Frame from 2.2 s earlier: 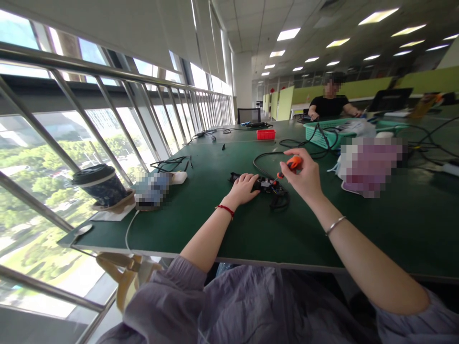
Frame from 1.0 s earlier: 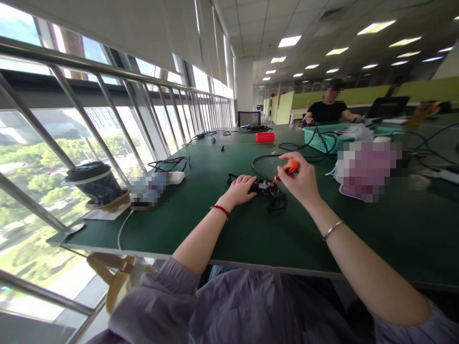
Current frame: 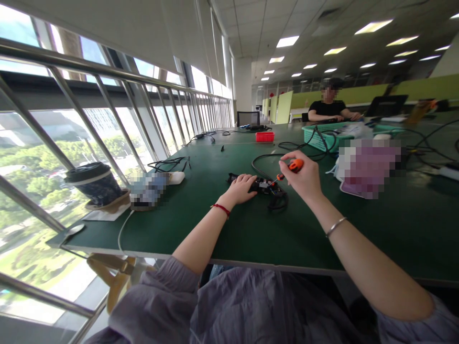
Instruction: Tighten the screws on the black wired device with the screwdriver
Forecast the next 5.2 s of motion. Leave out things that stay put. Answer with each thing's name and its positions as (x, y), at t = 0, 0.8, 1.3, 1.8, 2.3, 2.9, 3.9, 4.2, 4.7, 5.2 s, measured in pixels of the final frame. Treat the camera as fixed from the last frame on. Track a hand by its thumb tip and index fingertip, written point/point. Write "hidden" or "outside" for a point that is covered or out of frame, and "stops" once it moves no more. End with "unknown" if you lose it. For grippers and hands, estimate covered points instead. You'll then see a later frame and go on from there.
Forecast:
orange-handled screwdriver: (290, 169) (289, 164) (289, 165) (290, 167) (289, 167) (287, 166) (288, 170) (283, 163) (284, 163) (287, 165)
right hand: (280, 164)/(282, 163) (281, 165)/(284, 155) (281, 165)/(285, 154) (281, 164)/(284, 157) (280, 164)/(283, 159) (278, 165)/(283, 155) (277, 166)/(280, 163) (277, 167)/(284, 150) (277, 167)/(283, 153) (278, 165)/(283, 154)

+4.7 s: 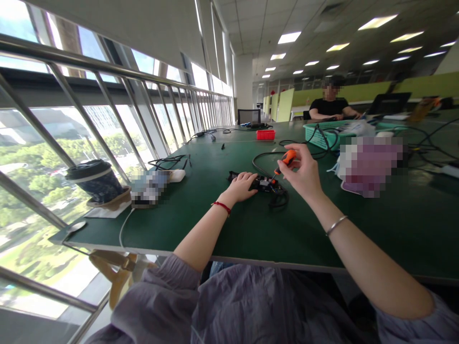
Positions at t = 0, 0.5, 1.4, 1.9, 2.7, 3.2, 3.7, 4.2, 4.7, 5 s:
right hand: (278, 164)/(284, 150) (279, 163)/(284, 152) (279, 164)/(282, 156) (279, 165)/(283, 150) (279, 164)/(280, 164) (280, 165)/(280, 164) (279, 166)/(279, 156) (280, 165)/(280, 155) (280, 166)/(280, 153) (279, 165)/(279, 165)

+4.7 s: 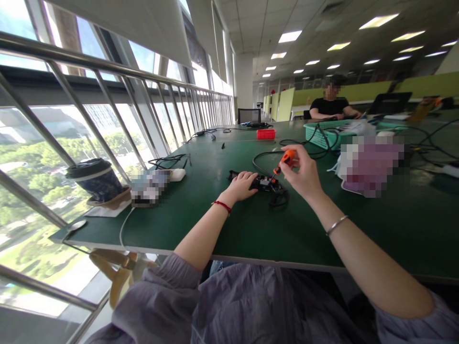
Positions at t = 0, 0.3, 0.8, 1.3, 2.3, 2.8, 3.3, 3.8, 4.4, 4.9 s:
orange-handled screwdriver: (285, 160) (290, 167) (290, 168) (290, 168) (286, 159) (285, 159) (284, 170) (259, 190) (261, 191) (263, 185)
black wired device: (257, 182) (257, 182) (257, 182) (257, 182) (257, 182) (255, 182) (251, 182) (212, 174) (186, 174) (193, 162)
left hand: (257, 191)/(259, 175) (256, 191)/(259, 175) (257, 191)/(258, 175) (257, 191)/(259, 175) (257, 191)/(259, 175) (258, 189)/(253, 177) (253, 185)/(245, 185) (217, 175)/(208, 177) (181, 180)/(179, 173) (189, 168)/(188, 161)
right hand: (281, 165)/(281, 152) (280, 164)/(280, 164) (281, 164)/(280, 166) (279, 164)/(279, 164) (281, 164)/(282, 153) (281, 164)/(281, 154) (276, 172)/(273, 172) (257, 199)/(250, 192) (259, 199)/(252, 191) (262, 192)/(255, 188)

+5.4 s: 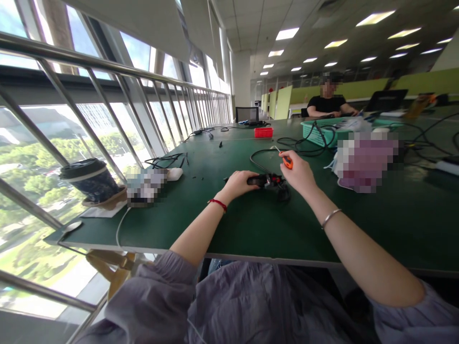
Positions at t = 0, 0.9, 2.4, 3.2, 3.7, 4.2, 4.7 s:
orange-handled screwdriver: (285, 161) (273, 173) (274, 165) (273, 165) (270, 176) stops
black wired device: (258, 181) (254, 175) (257, 167) (256, 167) (253, 174) (258, 179) (257, 180)
left hand: (258, 188)/(260, 177) (203, 170)/(201, 171) (232, 163)/(243, 151) (227, 173)/(226, 172) (264, 193)/(262, 192) (257, 175)/(252, 178) (258, 173)/(252, 177)
right hand: (283, 166)/(280, 158) (270, 181)/(266, 171) (270, 173)/(271, 164) (271, 174)/(269, 164) (266, 185)/(267, 176) (263, 190)/(264, 179) (262, 191)/(263, 180)

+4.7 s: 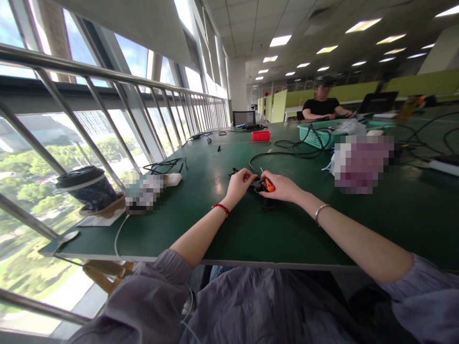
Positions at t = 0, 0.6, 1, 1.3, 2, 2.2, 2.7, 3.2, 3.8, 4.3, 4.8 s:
orange-handled screwdriver: (268, 183) (267, 183) (267, 183) (268, 183) (268, 183) (268, 183) (268, 183) (268, 181) (291, 165) (286, 171) (286, 171)
left hand: (256, 177)/(251, 181) (257, 181)/(251, 180) (252, 182)/(252, 182) (253, 199)/(256, 196) (255, 186)/(258, 187) (255, 186)/(258, 187) (256, 186)/(260, 188) (255, 186)/(258, 188) (255, 189)/(260, 189) (254, 191)/(253, 176) (256, 190)/(249, 179)
right hand: (261, 194)/(262, 183) (261, 193)/(262, 183) (261, 193)/(262, 183) (261, 193)/(262, 183) (260, 193)/(262, 183) (261, 193)/(262, 183) (260, 193)/(262, 183) (261, 188)/(263, 179) (280, 161)/(282, 169) (275, 166)/(278, 177) (275, 168)/(278, 178)

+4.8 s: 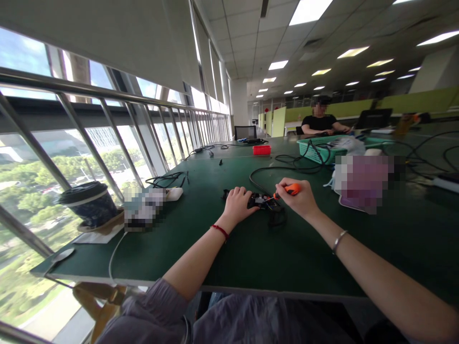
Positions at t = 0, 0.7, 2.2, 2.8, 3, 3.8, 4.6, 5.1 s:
left hand: (258, 207)/(251, 195) (254, 203)/(252, 195) (253, 205)/(252, 193) (253, 205)/(253, 193) (253, 205)/(253, 194) (255, 203)/(249, 184) (256, 193)/(246, 172) (255, 193)/(240, 171)
right hand: (277, 186)/(280, 196) (276, 186)/(280, 194) (284, 182)/(287, 170) (284, 185)/(285, 175) (281, 183)/(284, 179) (280, 185)/(282, 172) (279, 186)/(280, 173) (278, 183)/(282, 178)

